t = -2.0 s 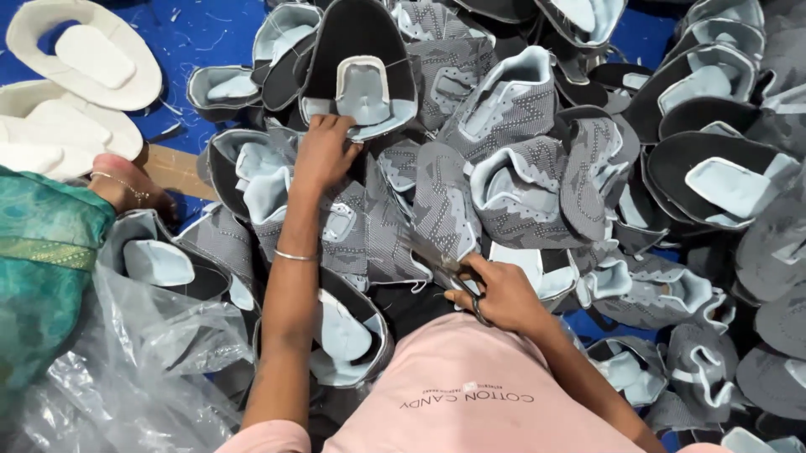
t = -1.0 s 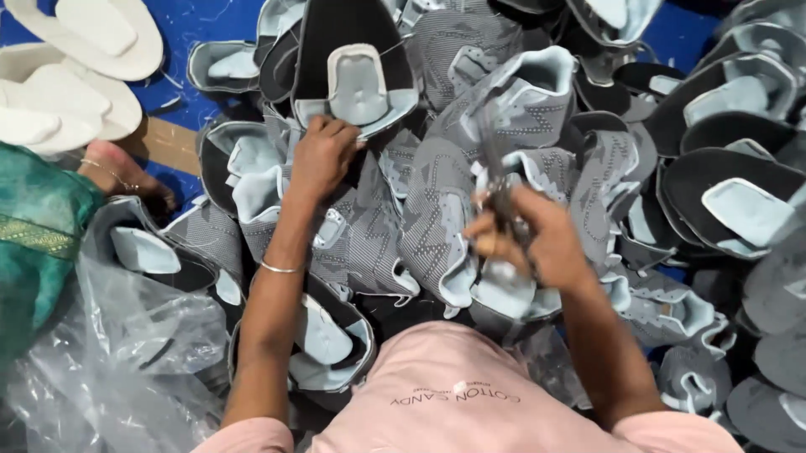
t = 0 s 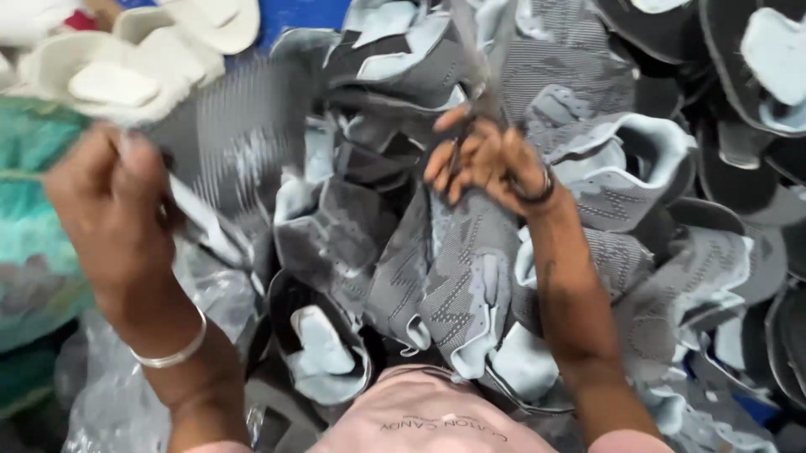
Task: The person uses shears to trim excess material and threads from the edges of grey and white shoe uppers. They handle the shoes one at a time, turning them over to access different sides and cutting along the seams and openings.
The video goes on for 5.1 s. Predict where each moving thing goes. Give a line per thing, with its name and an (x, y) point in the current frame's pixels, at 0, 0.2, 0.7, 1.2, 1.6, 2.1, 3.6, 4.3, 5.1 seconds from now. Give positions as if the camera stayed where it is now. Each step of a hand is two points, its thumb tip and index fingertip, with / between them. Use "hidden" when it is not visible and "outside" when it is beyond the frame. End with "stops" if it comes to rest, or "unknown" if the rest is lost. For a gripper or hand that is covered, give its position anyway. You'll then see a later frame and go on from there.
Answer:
metal shears with black handles: (485, 101) (410, 163) (401, 123) (436, 106) (469, 87) (497, 99) (440, 231) (449, 215) (456, 198)
grey knit shoe upper with pale blue lining: (220, 157) (233, 109) (212, 125) (26, 166) (347, 146) (366, 167) (389, 147) (378, 157) (415, 151)
left hand: (145, 150)/(154, 188) (126, 87)/(126, 140) (122, 152)/(134, 181) (147, 208)/(167, 226) (258, 191)/(282, 190) (339, 179)/(323, 166) (382, 157)/(379, 162) (373, 168)/(369, 174) (409, 148)/(416, 129)
right hand: (509, 128)/(449, 115) (453, 178)/(378, 192) (427, 161)/(395, 187) (412, 169)/(410, 146) (459, 119)/(421, 101) (450, 139)/(460, 108) (464, 258)/(442, 248) (464, 249)/(454, 245) (472, 212)/(449, 226)

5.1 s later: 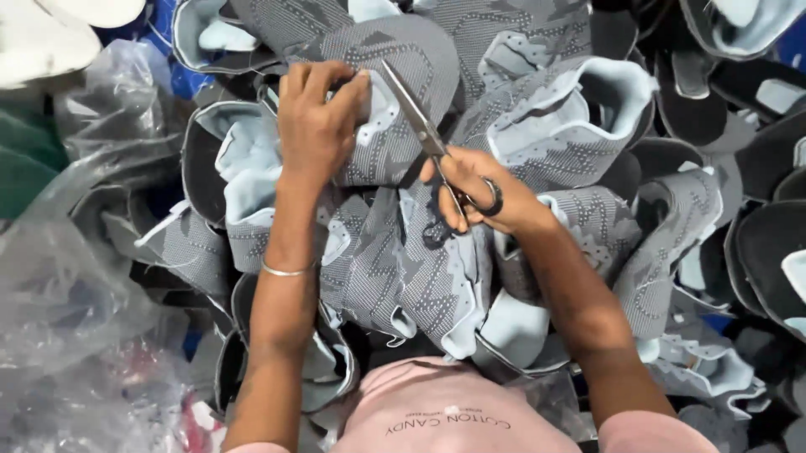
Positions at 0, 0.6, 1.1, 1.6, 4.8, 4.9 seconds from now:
metal shears with black handles: (432, 145) (434, 150) (429, 150) (426, 151) (403, 123) (406, 115)
grey knit shoe upper with pale blue lining: (375, 98) (379, 89) (376, 90) (375, 93) (360, 89) (360, 89)
left hand: (369, 96)/(372, 72) (360, 77)/(352, 62) (360, 77)/(354, 77) (355, 81)/(347, 81) outside (332, 40)/(328, 28)
right hand: (453, 158)/(430, 177) (456, 153)/(423, 182) (452, 156)/(420, 181) (453, 169)/(418, 186) (380, 172)/(389, 159) (387, 162)/(393, 151)

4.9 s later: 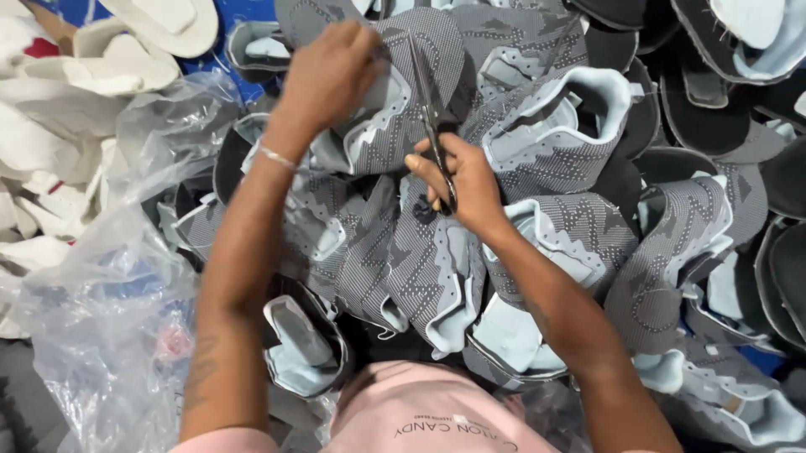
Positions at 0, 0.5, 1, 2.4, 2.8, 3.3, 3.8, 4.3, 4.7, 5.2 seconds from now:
metal shears with black handles: (429, 122) (429, 132) (530, 96) (447, 165) (409, 169) (431, 166) (410, 195) (409, 188) (407, 191) (400, 205)
grey knit shoe upper with pale blue lining: (390, 94) (384, 83) (352, 183) (307, 88) (358, 88) (375, 101) (404, 101) (402, 103) (406, 115) (380, 121)
left hand: (368, 52)/(366, 42) (384, 114)/(368, 121) (331, 205)/(343, 194) (282, 124)/(263, 112) (305, 144)/(288, 133) (319, 152)/(303, 136) (332, 150)/(303, 112) (341, 139)/(322, 108) (327, 144)/(315, 106) (313, 138)/(298, 112)
right hand: (409, 163)/(416, 155) (422, 170)/(416, 161) (513, 114)/(497, 111) (430, 170)/(457, 135) (403, 193)/(423, 165) (424, 194)/(440, 186) (434, 234)/(418, 234) (436, 221)/(420, 230) (442, 214)/(421, 239) (423, 235)/(416, 249)

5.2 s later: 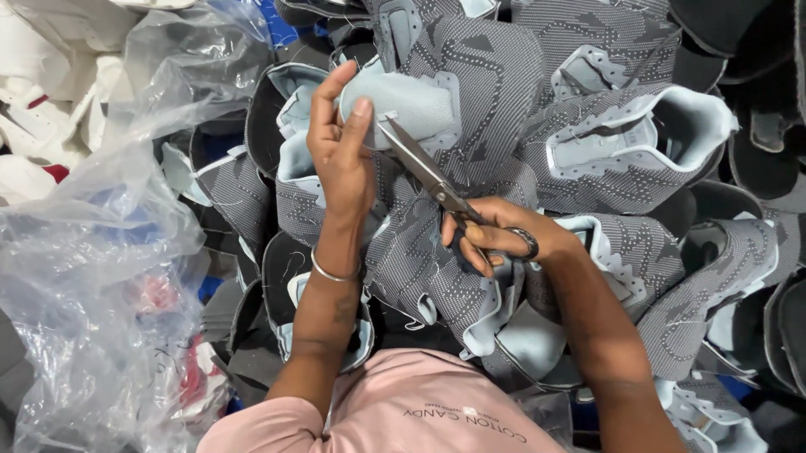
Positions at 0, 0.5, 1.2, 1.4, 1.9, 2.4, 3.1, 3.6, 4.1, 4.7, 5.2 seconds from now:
metal shears with black handles: (443, 195) (450, 197) (449, 188) (448, 188) (447, 191) (445, 192) (620, 127) (462, 198) stops
grey knit shoe upper with pale blue lining: (447, 101) (464, 96) (470, 83) (467, 83) (465, 83) (464, 93) (523, 105) (429, 57) (424, 58) (440, 73) (453, 83)
left hand: (364, 105)/(349, 71) (360, 111)/(348, 66) (365, 109)/(365, 64) (362, 108)/(365, 65) (362, 110)/(364, 69) (368, 115)/(370, 74) (446, 181)/(451, 115) (383, 135)/(333, 89) (381, 139)/(331, 94) (377, 140)/(331, 92) (377, 145)/(337, 93)
right hand: (468, 232)/(449, 243) (477, 242)/(447, 242) (473, 228)/(448, 233) (473, 229)/(448, 233) (473, 234)/(446, 232) (459, 239)/(442, 234) (524, 160)/(550, 124) (467, 241)/(453, 213) (479, 250)/(441, 232) stops

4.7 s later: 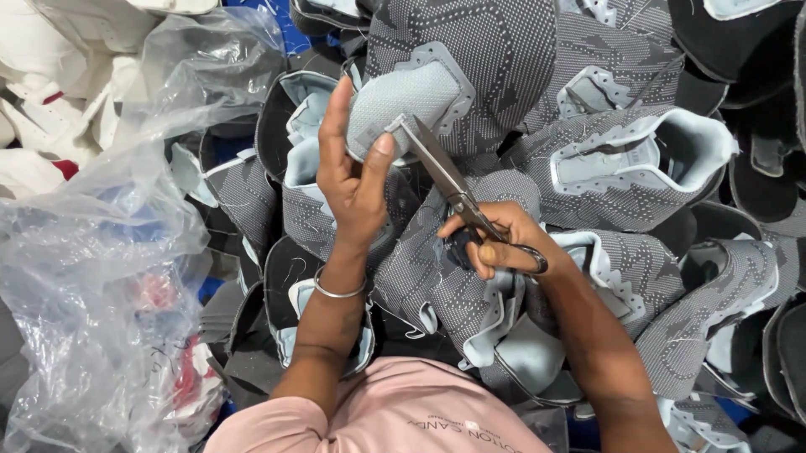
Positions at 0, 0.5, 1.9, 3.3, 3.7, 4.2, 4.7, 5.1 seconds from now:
metal shears with black handles: (463, 205) (463, 206) (452, 186) (560, 149) (494, 193) (484, 178) (461, 192) (489, 175)
grey knit shoe upper with pale blue lining: (451, 76) (463, 87) (431, 117) (464, 133) (467, 127) (454, 126) (456, 119) (449, 119)
left hand: (385, 139)/(343, 90) (386, 144)/(348, 91) (345, 131)/(340, 121) (402, 117)/(404, 121) (406, 122)/(405, 94) (398, 112)/(397, 113) (392, 113)/(392, 113) (384, 124)/(383, 122)
right hand: (484, 255)/(446, 235) (487, 255)/(446, 235) (443, 211)/(471, 187) (496, 183)/(522, 176) (477, 243)/(473, 215) (490, 234)/(470, 215) (490, 216)/(456, 229) (468, 228)/(457, 208)

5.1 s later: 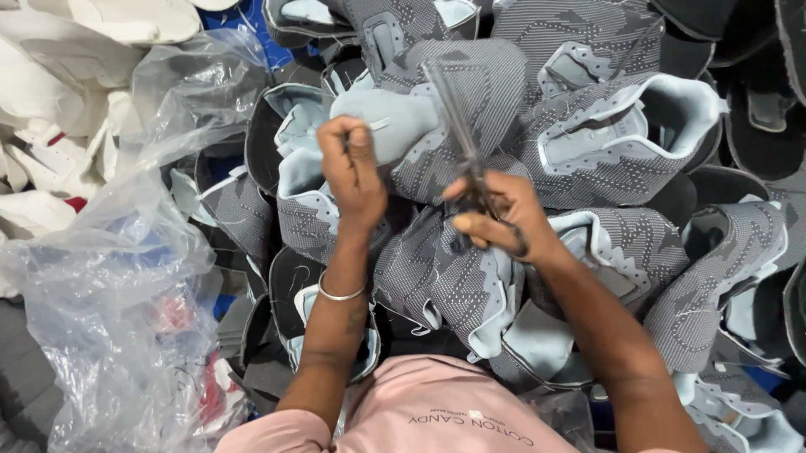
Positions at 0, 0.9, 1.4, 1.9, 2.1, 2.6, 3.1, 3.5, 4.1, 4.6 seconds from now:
metal shears with black handles: (474, 170) (566, 120) (571, 106) (593, 106) (592, 94) (552, 113) (561, 109) (566, 126) (553, 121) (570, 113)
grey knit shoe upper with pale blue lining: (428, 120) (478, 113) (498, 107) (496, 104) (497, 99) (490, 90) (300, 53) (373, 59) (394, 98) (448, 117)
left hand: (364, 131)/(365, 129) (407, 134)/(394, 127) (425, 133)/(414, 124) (406, 140)/(410, 93) (403, 142)/(399, 81) (478, 194)/(429, 95) (334, 133)/(356, 92) (363, 144)/(329, 99) (295, 139)/(361, 111) (371, 144)/(396, 141)
right hand: (457, 225)/(446, 206) (507, 155)/(508, 113) (508, 164)/(509, 143) (510, 163)/(515, 132) (508, 157)/(513, 138) (480, 186)/(481, 151) (487, 165)/(497, 133) (520, 161)/(514, 128) (533, 181)/(487, 126) (501, 159)/(507, 121)

